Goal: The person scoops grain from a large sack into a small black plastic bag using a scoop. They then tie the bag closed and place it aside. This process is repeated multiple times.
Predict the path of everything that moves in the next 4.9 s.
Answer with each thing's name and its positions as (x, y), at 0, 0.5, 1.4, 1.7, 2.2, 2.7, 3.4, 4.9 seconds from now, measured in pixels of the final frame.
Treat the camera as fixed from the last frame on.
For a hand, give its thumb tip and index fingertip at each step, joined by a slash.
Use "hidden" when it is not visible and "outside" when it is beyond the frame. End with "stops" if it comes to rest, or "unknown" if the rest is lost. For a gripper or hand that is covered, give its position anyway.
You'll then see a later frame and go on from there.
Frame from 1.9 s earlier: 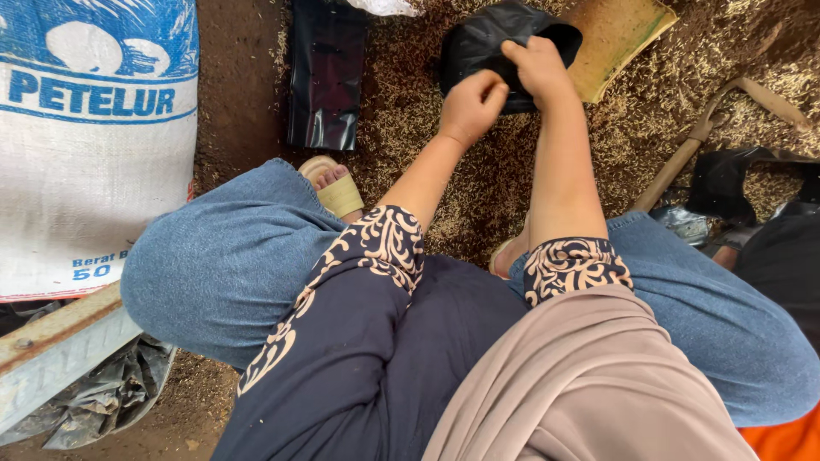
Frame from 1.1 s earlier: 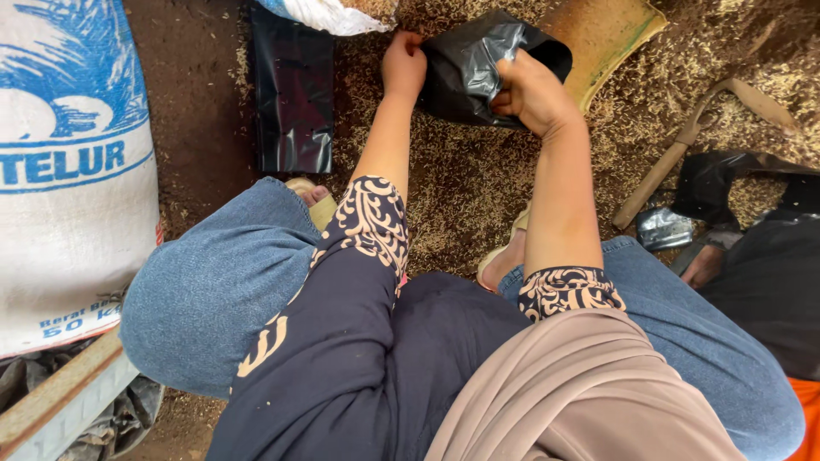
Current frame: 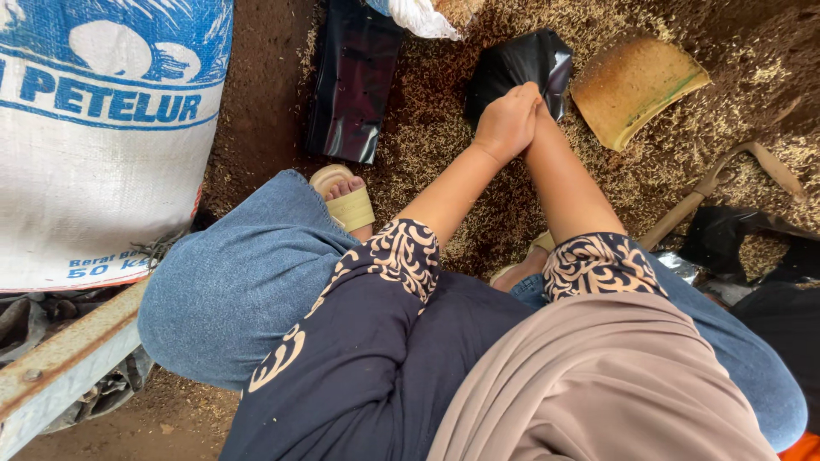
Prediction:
black plastic bag: (518, 69) (525, 77) (536, 69) (524, 73) (521, 95) (531, 80) (543, 115) (523, 118)
left hand: (534, 101)/(534, 101) (508, 78)/(503, 78) (539, 10)/outside (526, 14)/outside (486, 118)/(463, 92) (507, 57)/(505, 52) (550, 158)/(555, 155) (501, 144)/(489, 155)
right hand: (507, 96)/(505, 85) (501, 114)/(495, 95) (558, 91)/(572, 124) (557, 108)/(548, 124) (576, 77)/(591, 74) (521, 97)/(508, 73) (524, 146)/(531, 119) (576, 107)/(582, 100)

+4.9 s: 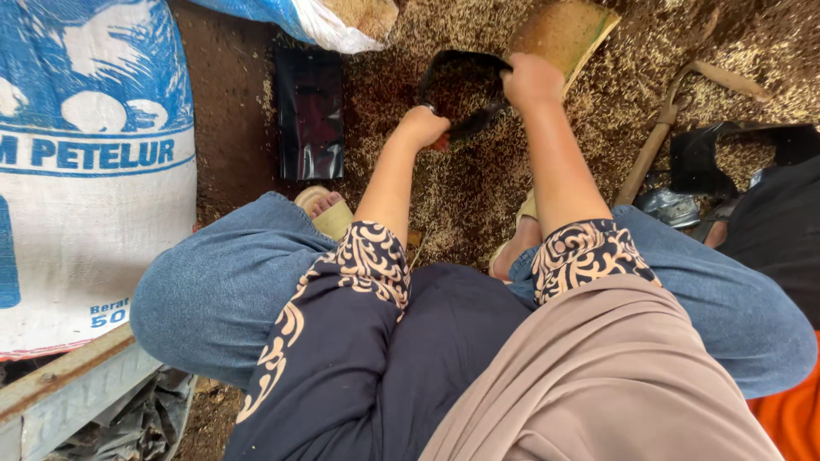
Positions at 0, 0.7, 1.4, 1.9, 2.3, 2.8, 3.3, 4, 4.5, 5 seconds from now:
black plastic bag: (464, 92) (436, 91) (410, 69) (410, 69) (410, 69) (410, 69) (432, 70) (441, 78) (443, 81) (438, 90)
curved yellowish scoop: (566, 41) (566, 41) (554, 62) (527, 76) (511, 76) (514, 84) (531, 35) (461, 24) (565, 55) (527, 76)
left hand: (448, 120)/(442, 134) (408, 76)/(390, 77) (426, 141)/(382, 122) (467, 122)/(413, 124) (525, 101)/(492, 83) (511, 110)/(496, 82) (420, 61)/(374, 60) (415, 74)/(378, 72) (402, 77)/(395, 82) (408, 79)/(387, 92)
right hand: (505, 67)/(511, 61) (463, 59)/(483, 43) (595, 65)/(597, 53) (567, 88)/(564, 60) (534, 99)/(545, 76) (538, 90)/(535, 88) (575, 17)/(589, 1) (506, 47)/outside (576, 75)/(612, 56) (506, 66)/(524, 69)

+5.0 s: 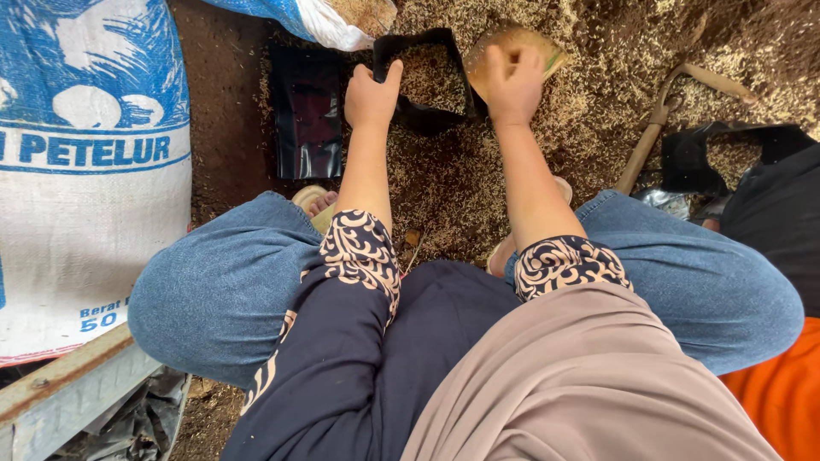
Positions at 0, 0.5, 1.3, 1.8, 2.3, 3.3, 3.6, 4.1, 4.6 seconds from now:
curved yellowish scoop: (512, 61) (518, 53) (518, 53) (518, 53) (518, 53) (518, 53) (518, 53) (512, 46) (522, 81)
left hand: (396, 69)/(376, 82) (394, 97)/(372, 95) (375, 83)/(369, 91) (372, 74)/(370, 82) (414, 8)/(419, 22) (427, 83)/(422, 86) (426, 85)/(421, 86) (387, 100)/(375, 87) (341, 139)/(318, 114)
right hand: (493, 54)/(510, 58) (469, 84)/(486, 86) (479, 61)/(489, 60) (455, 101)/(459, 102) unknown

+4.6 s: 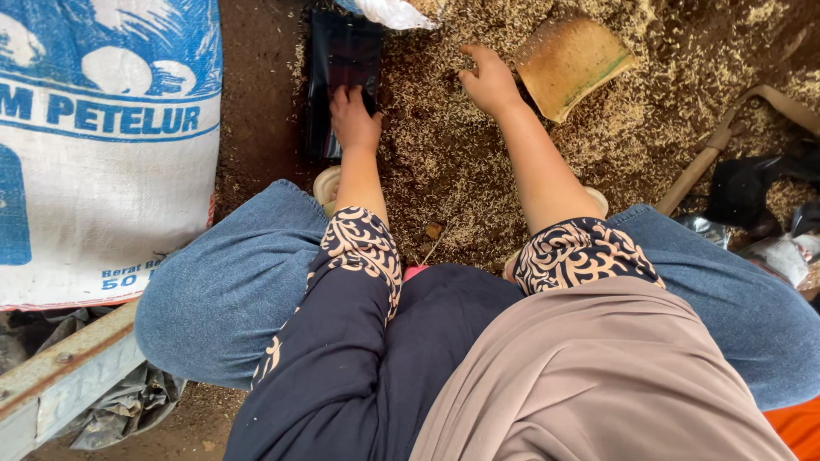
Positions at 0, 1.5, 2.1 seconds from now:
flat black plastic bag: (343, 79) (355, 93) (361, 80)
left hand: (378, 117)/(357, 88) (348, 104)/(346, 113) (360, 96)/(364, 104)
right hand: (461, 73)/(463, 45) (393, 147)/(373, 123) (388, 134)/(390, 99)

